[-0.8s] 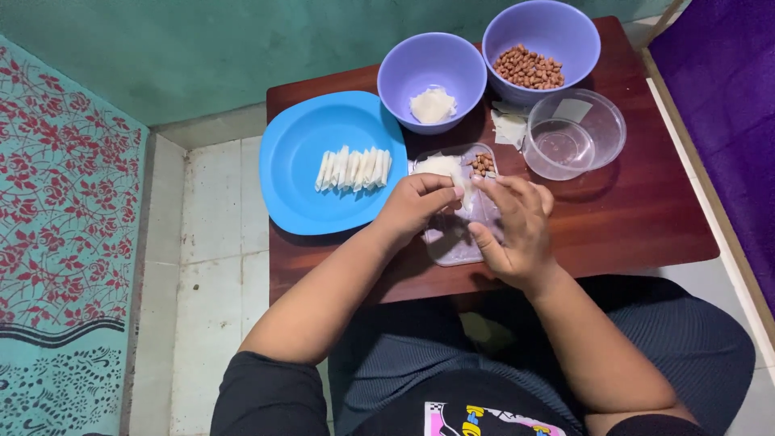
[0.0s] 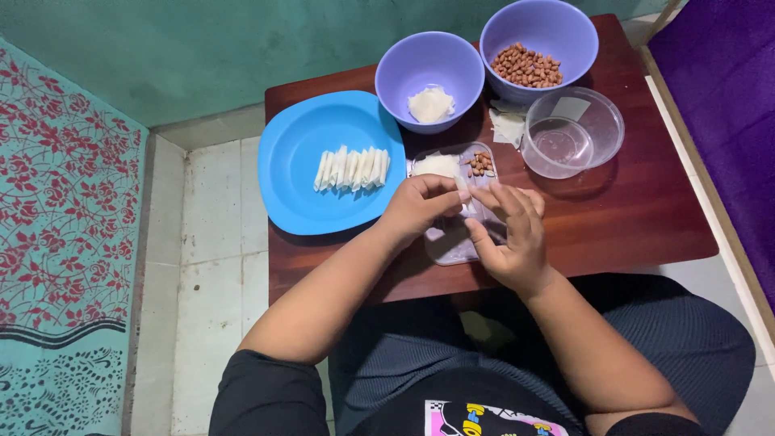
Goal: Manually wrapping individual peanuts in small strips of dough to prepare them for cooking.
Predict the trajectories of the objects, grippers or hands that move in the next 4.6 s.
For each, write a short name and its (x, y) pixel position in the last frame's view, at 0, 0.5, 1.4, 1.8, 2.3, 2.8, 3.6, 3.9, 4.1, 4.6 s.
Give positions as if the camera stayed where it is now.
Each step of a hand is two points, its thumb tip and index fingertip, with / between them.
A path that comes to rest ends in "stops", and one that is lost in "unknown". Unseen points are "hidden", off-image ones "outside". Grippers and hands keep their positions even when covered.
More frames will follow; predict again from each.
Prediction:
small rolled dough wrapper with peanut: (464, 194) (468, 204) (467, 210) (472, 207) (465, 198) (448, 196) hidden hidden hidden hidden
left hand: (462, 198)/(462, 193) (473, 217)/(467, 203) (461, 214)/(469, 204) (463, 215)/(468, 203) (454, 212)/(458, 203) (442, 202)/(445, 190) (358, 176)/(353, 178) (356, 178)/(351, 184) (358, 178)/(352, 179) (353, 165)/(349, 161)
right hand: (463, 219)/(490, 180) (475, 210)/(496, 181) (473, 213)/(490, 185) (471, 211)/(507, 177) (472, 218)/(494, 183) (466, 229)/(488, 190) stops

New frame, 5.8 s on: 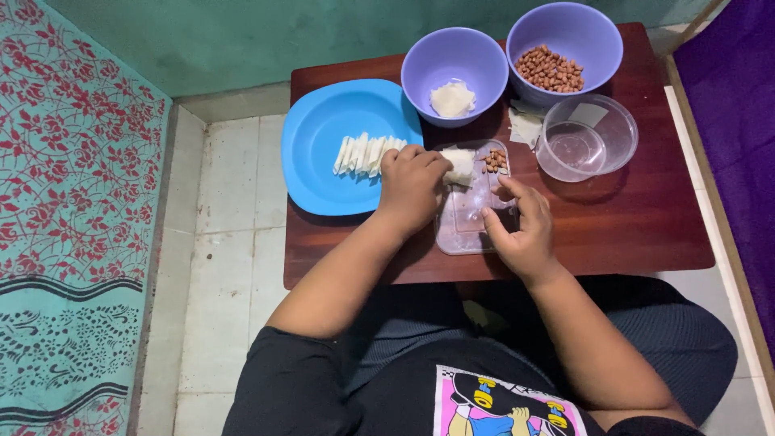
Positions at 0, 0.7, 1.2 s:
thin square dough sheet: (457, 166) (492, 194) (464, 158)
left hand: (441, 174)/(451, 168) (476, 196)/(477, 184) (459, 163)/(459, 155)
right hand: (484, 210)/(499, 177) (505, 193)/(500, 195) (507, 188)/(509, 176)

